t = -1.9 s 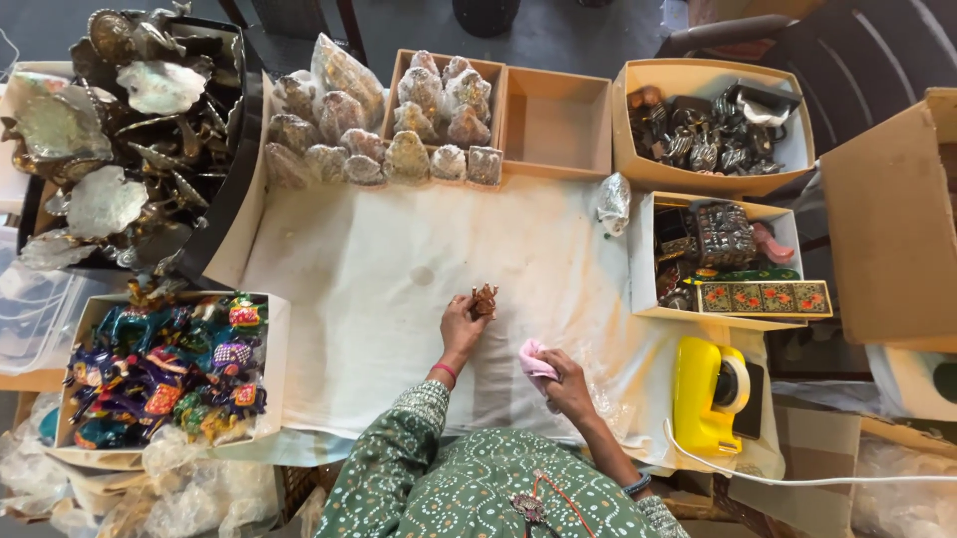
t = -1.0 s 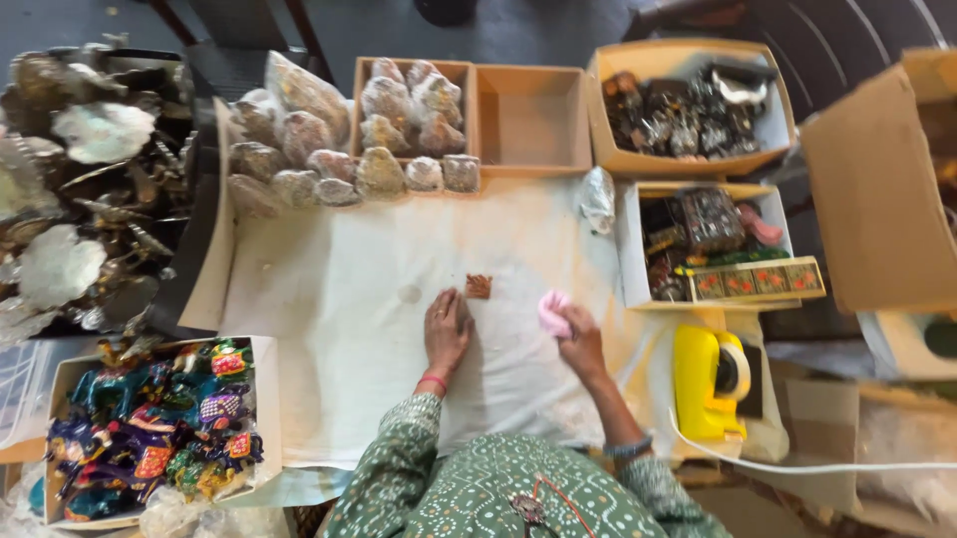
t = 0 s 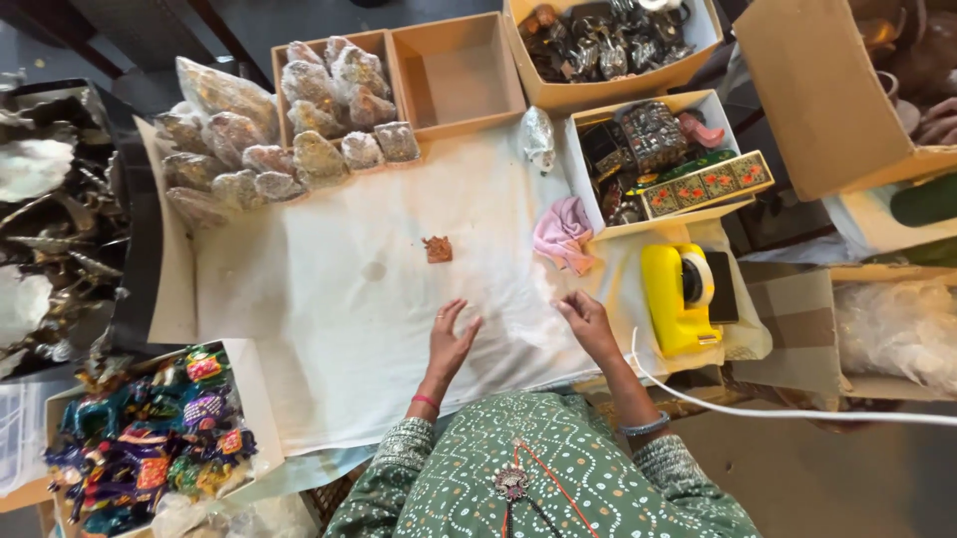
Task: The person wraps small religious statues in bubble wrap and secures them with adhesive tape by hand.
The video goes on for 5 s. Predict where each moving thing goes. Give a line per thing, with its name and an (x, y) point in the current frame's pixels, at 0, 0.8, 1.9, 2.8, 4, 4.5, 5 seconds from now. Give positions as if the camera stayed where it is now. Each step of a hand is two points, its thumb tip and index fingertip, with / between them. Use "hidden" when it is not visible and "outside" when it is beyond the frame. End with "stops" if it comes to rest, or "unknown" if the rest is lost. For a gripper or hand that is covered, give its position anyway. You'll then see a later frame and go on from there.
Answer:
clear bubble wrap sheet: (538, 321) (479, 306) (495, 325) (470, 332) (470, 332) (460, 334) (468, 346)
narrow bubble wrap piece: hidden (434, 304) (421, 312) (412, 325) (395, 339) (387, 333) (384, 332)
left hand: (477, 318)/(463, 300) (457, 297)/(469, 289) (434, 299)/(442, 300) (411, 312)/(417, 310) (398, 328)/(405, 323) stops
right hand: (559, 307)/(561, 310) (511, 302)/(524, 284) (503, 305)/(500, 303) (519, 287)/(521, 275) (465, 314)/(475, 287) (475, 312)/(484, 313) (497, 324)/(493, 320)

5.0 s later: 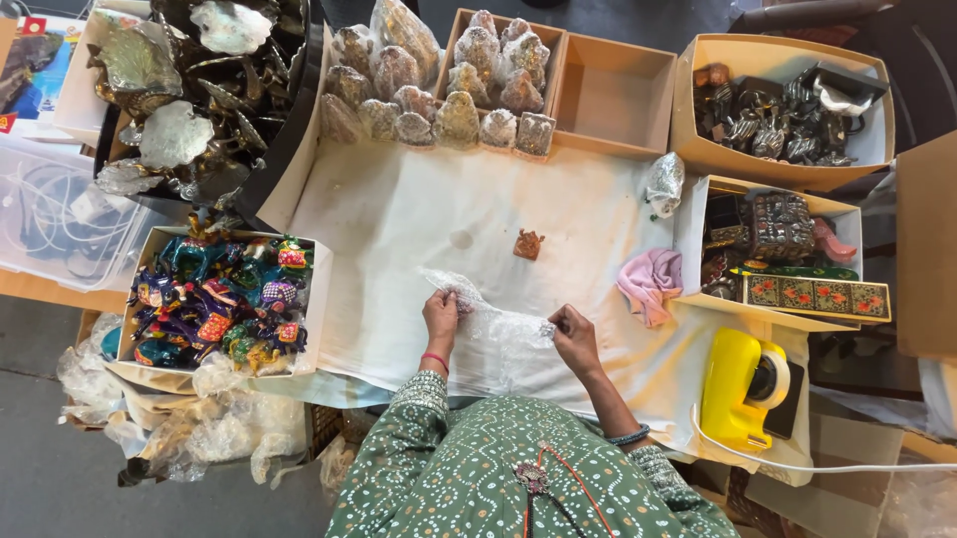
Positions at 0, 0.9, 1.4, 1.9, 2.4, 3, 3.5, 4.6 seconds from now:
clear bubble wrap sheet: (516, 336) (571, 298) (532, 254) (510, 257) (549, 279) (538, 222) (528, 233) (538, 237)
narrow bubble wrap piece: (456, 291) (469, 297) (435, 272) stops
left hand: (454, 291)/(461, 290) (475, 301)/(455, 266) (508, 245)/(512, 251) (496, 281)/(491, 274) (532, 299)/(532, 253) (518, 250)/(519, 252) (497, 244)/(497, 233) (518, 247)/(526, 229)
right hand: (553, 327)/(551, 322) (591, 289)/(594, 284) (552, 262)/(553, 262) (548, 276)/(545, 275) (562, 261)/(559, 256) (559, 245)/(560, 228) (536, 254)/(537, 231) (532, 253)/(549, 212)

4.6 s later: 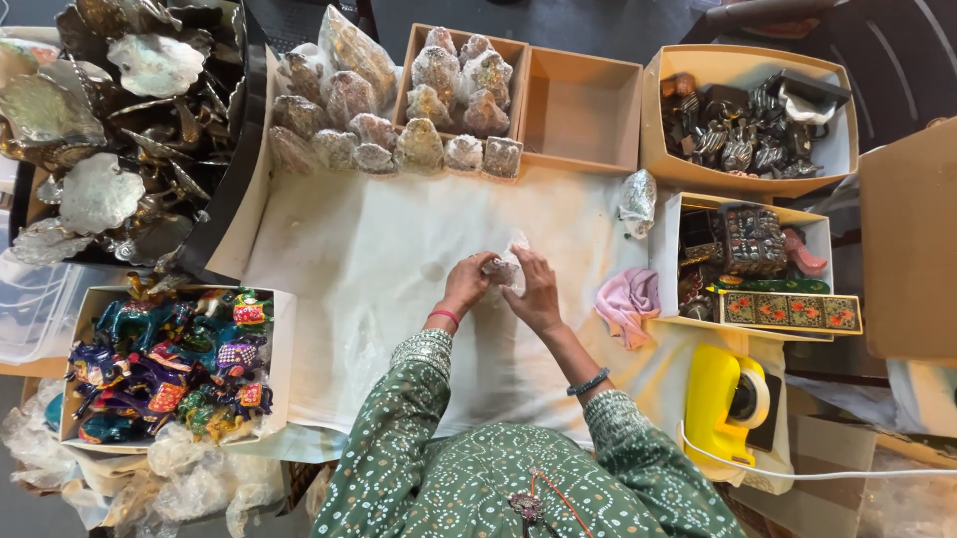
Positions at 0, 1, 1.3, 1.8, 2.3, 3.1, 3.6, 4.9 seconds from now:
small brown statue: (501, 271) (527, 291) (522, 302) (532, 303) (517, 317) (520, 307) (525, 307) (514, 310)
clear bubble wrap sheet: (510, 266) (520, 289) (514, 298) (525, 302) (509, 310) (515, 305) (520, 303) (514, 308)
left hand: (491, 275)/(498, 257) (498, 312)/(496, 307) (499, 320)/(494, 321) (477, 334)/(478, 327) (493, 327)/(496, 320) (493, 321)/(496, 323) (499, 321)/(506, 321) (506, 320)/(509, 333)
right hand: (505, 284)/(519, 243) (508, 301)/(515, 286) (505, 313)/(510, 300) (511, 314)/(518, 300) (499, 330)/(514, 317) (528, 325)/(520, 323) (532, 325)/(530, 315) (509, 323)/(511, 318)

